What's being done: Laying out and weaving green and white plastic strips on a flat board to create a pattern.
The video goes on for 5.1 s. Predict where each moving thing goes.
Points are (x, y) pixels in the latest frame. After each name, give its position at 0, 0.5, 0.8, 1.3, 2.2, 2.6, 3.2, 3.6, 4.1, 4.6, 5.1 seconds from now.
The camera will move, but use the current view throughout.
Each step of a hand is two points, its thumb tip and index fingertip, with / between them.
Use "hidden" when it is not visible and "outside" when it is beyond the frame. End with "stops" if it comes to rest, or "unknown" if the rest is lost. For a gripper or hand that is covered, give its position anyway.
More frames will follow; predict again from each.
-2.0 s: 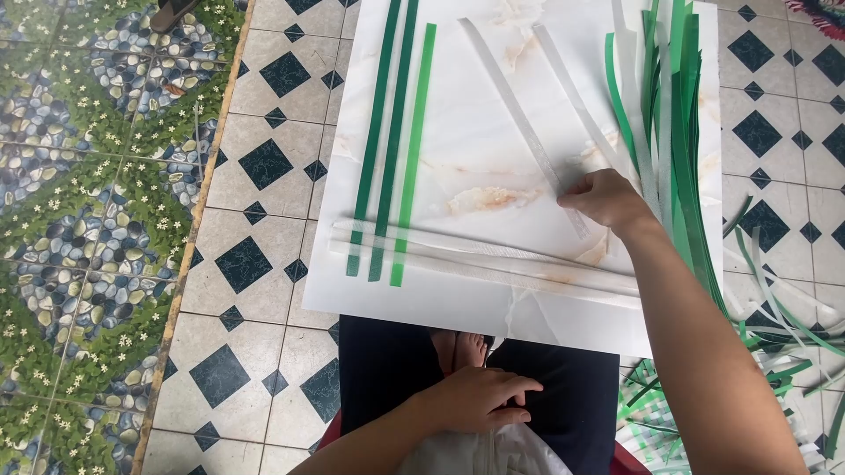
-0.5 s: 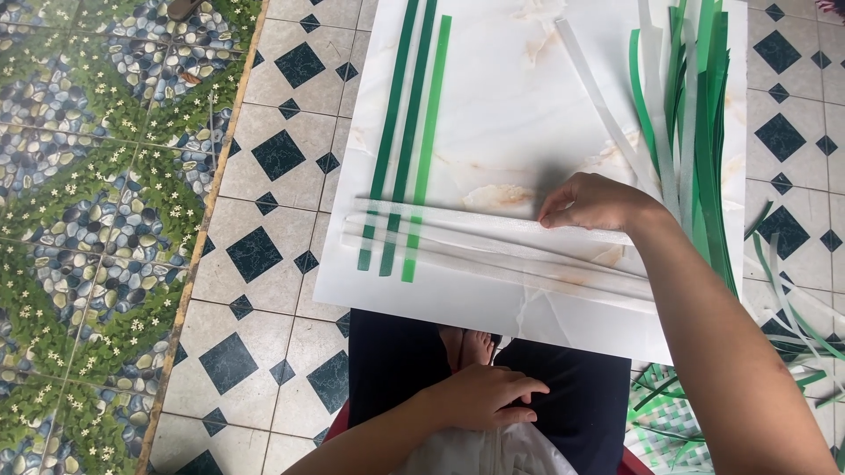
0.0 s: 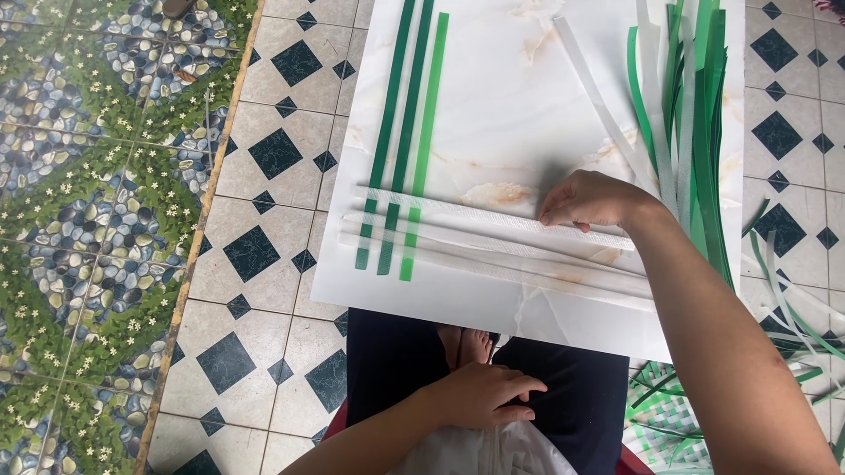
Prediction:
long translucent white strip: (491, 218) (491, 215) (491, 213) (492, 215) (500, 192) (644, 166) (681, 183) (697, 198) (757, 188) (569, 212) (474, 232)
left hand: (530, 416)/(542, 391) (530, 415)/(542, 391) (528, 410)/(539, 387) (528, 410)/(537, 390) (498, 395)/(489, 370) (535, 337)/(544, 329) (538, 286)/(532, 249) (537, 284)/(536, 254) (531, 303)/(533, 278) (385, 250)/(392, 241) (399, 250)/(395, 241)
right hand: (544, 223)/(544, 229) (541, 223)/(539, 227) (540, 222)/(540, 227) (543, 220)/(540, 227) (568, 201)/(564, 210) (677, 188)/(668, 203) (689, 247)/(676, 240) (710, 236)/(680, 244) (733, 235)/(726, 276) (561, 264)/(558, 250) (496, 268)/(494, 258)

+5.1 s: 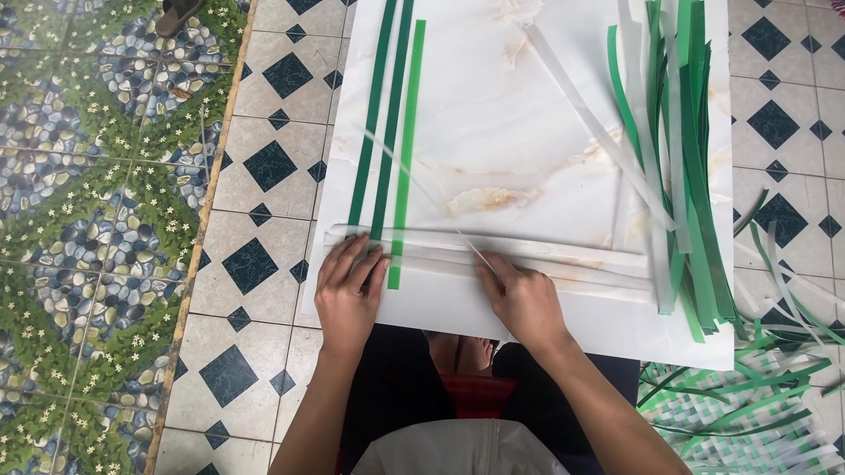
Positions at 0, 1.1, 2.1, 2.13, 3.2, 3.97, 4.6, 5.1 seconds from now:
long translucent white strip: (462, 237) (508, 271) (609, 383) (614, 378) (647, 191) (608, 184) (618, 171) (673, 158)
translucent white strip: (626, 148) (626, 148) (626, 148) (626, 148) (612, 123) (561, 100) (517, 94) (538, 120)
translucent white strip: (597, 128) (597, 128) (597, 128) (597, 128) (597, 128) (588, 121) (615, 108) (615, 108)
left hand: (387, 259)/(382, 250) (404, 321)/(401, 268) (497, 316)/(487, 319) (505, 311)/(496, 313) (591, 222)/(587, 199) (553, 204)/(535, 187) (509, 178)/(502, 152) (524, 167)/(524, 171)
right hand: (485, 273)/(483, 263) (539, 325)/(522, 314) (601, 390)/(597, 386) (608, 387)/(604, 383) (632, 191)/(648, 170) (578, 177)/(606, 144) (599, 152)/(622, 135) (677, 134)/(663, 117)

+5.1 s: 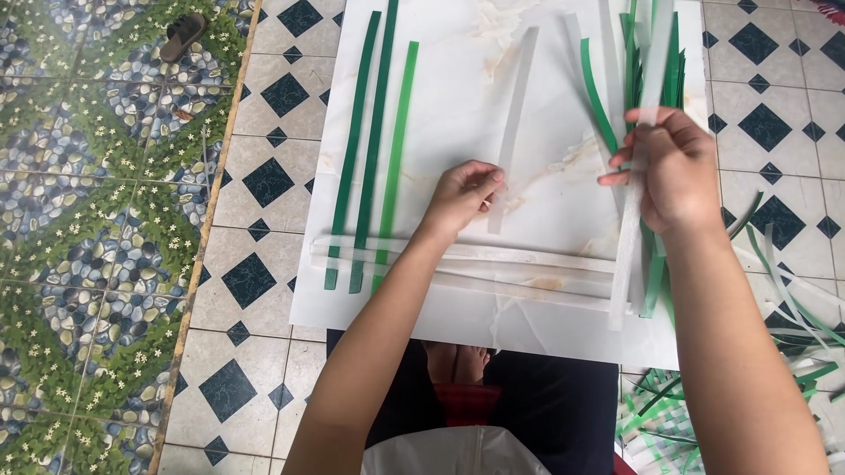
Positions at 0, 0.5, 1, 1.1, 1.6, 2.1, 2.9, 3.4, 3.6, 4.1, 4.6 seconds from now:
long translucent white strip: (639, 161) (519, 192) (532, 193) (538, 195) (543, 183) (440, 187) (455, 203) stops
translucent white strip: (511, 129) (428, 184) (434, 219) (434, 219) (434, 219) (434, 219) (434, 219) (434, 219) (442, 222) (479, 129) (551, 137)
left hand: (500, 174)/(501, 178) (512, 240)/(496, 237) (523, 416)/(526, 404) (513, 447)/(515, 431) (487, 398)/(486, 392) (485, 400)/(483, 392) stops
right hand: (641, 137)/(626, 122) (476, 206)/(480, 214) (485, 208)/(487, 215) (492, 214)/(492, 220) (471, 180)/(495, 176) (425, 184)/(421, 186) (441, 197)/(433, 198) (457, 205)/(454, 206) (466, 231)/(470, 217) (513, 160)/(522, 150) (506, 178)/(510, 161)

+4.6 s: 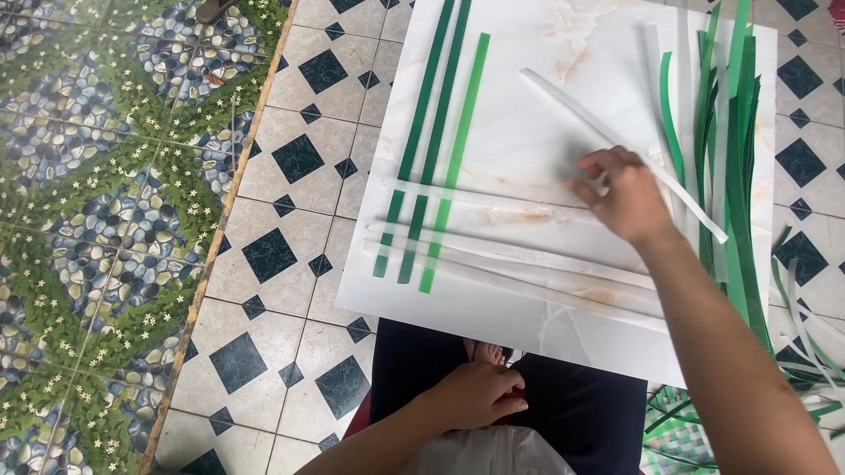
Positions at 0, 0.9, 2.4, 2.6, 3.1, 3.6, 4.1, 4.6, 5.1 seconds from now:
long translucent white strip: (508, 205) (635, 228) (605, 249) (590, 238) (583, 237) (566, 242) (541, 253) (540, 230) (520, 234)
left hand: (526, 407)/(518, 398) (424, 251)/(420, 229) (441, 258)/(433, 234) (441, 259)/(432, 235) (442, 257)/(419, 222) (438, 264)/(400, 208) (434, 270)/(396, 208) (428, 271)/(387, 205) (428, 270)/(387, 206)
right hand: (573, 185)/(579, 168) (594, 205)/(594, 203) (530, 233)/(517, 229) (519, 230)/(507, 220) (516, 226)/(500, 222) (482, 230)/(480, 221) (420, 234)/(407, 214) (417, 234)/(401, 222) (411, 236)/(402, 223)

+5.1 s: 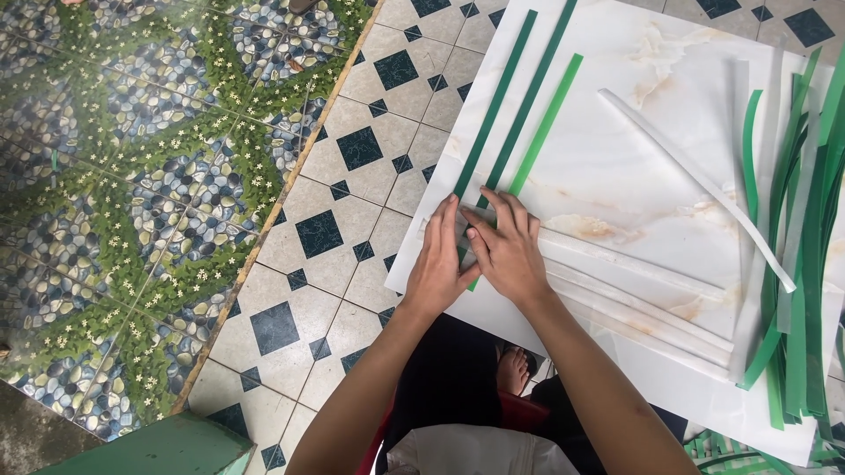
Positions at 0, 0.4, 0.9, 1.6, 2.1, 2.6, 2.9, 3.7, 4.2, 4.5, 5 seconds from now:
left hand: (482, 266)/(457, 198) (480, 267)/(464, 201) (486, 265)/(474, 212) (441, 229)/(425, 211) (440, 218)/(427, 204) (424, 220)/(423, 200) (438, 231)/(417, 206) (447, 221)/(430, 213) (446, 221)/(435, 220) (447, 222)/(435, 219) (479, 244)/(479, 212)
right hand: (472, 230)/(464, 217) (474, 231)/(467, 219) (476, 231)/(471, 224) (538, 277)/(538, 253) (538, 275)/(532, 248) (537, 275)/(529, 252) (537, 276)/(530, 254) (537, 280)/(534, 249) (538, 279)/(533, 254) (539, 279)/(539, 248) (536, 276)/(527, 250)

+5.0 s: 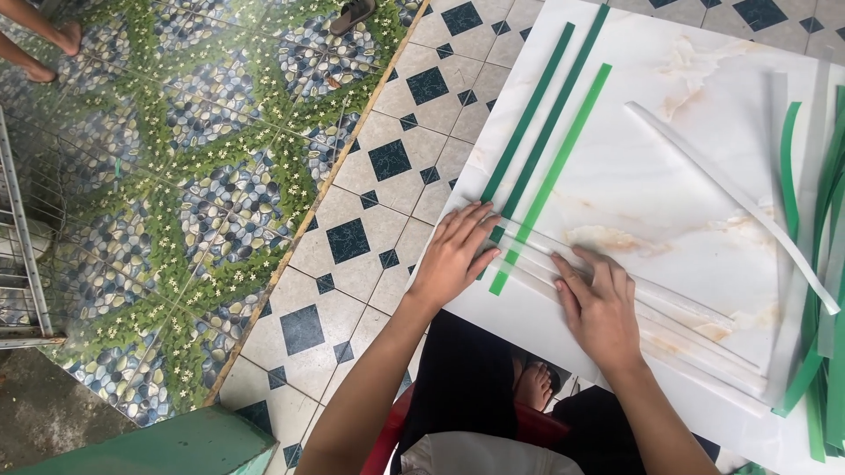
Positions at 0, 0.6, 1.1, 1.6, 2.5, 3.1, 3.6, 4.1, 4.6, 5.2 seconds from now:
left hand: (502, 249)/(503, 217) (502, 249)/(501, 227) (502, 250)/(501, 229) (488, 243)/(469, 205) (485, 274)/(465, 256) (493, 278)/(474, 260) (470, 265)/(463, 258) (471, 271)/(466, 260) (514, 284)/(495, 282) (509, 281)/(494, 283)

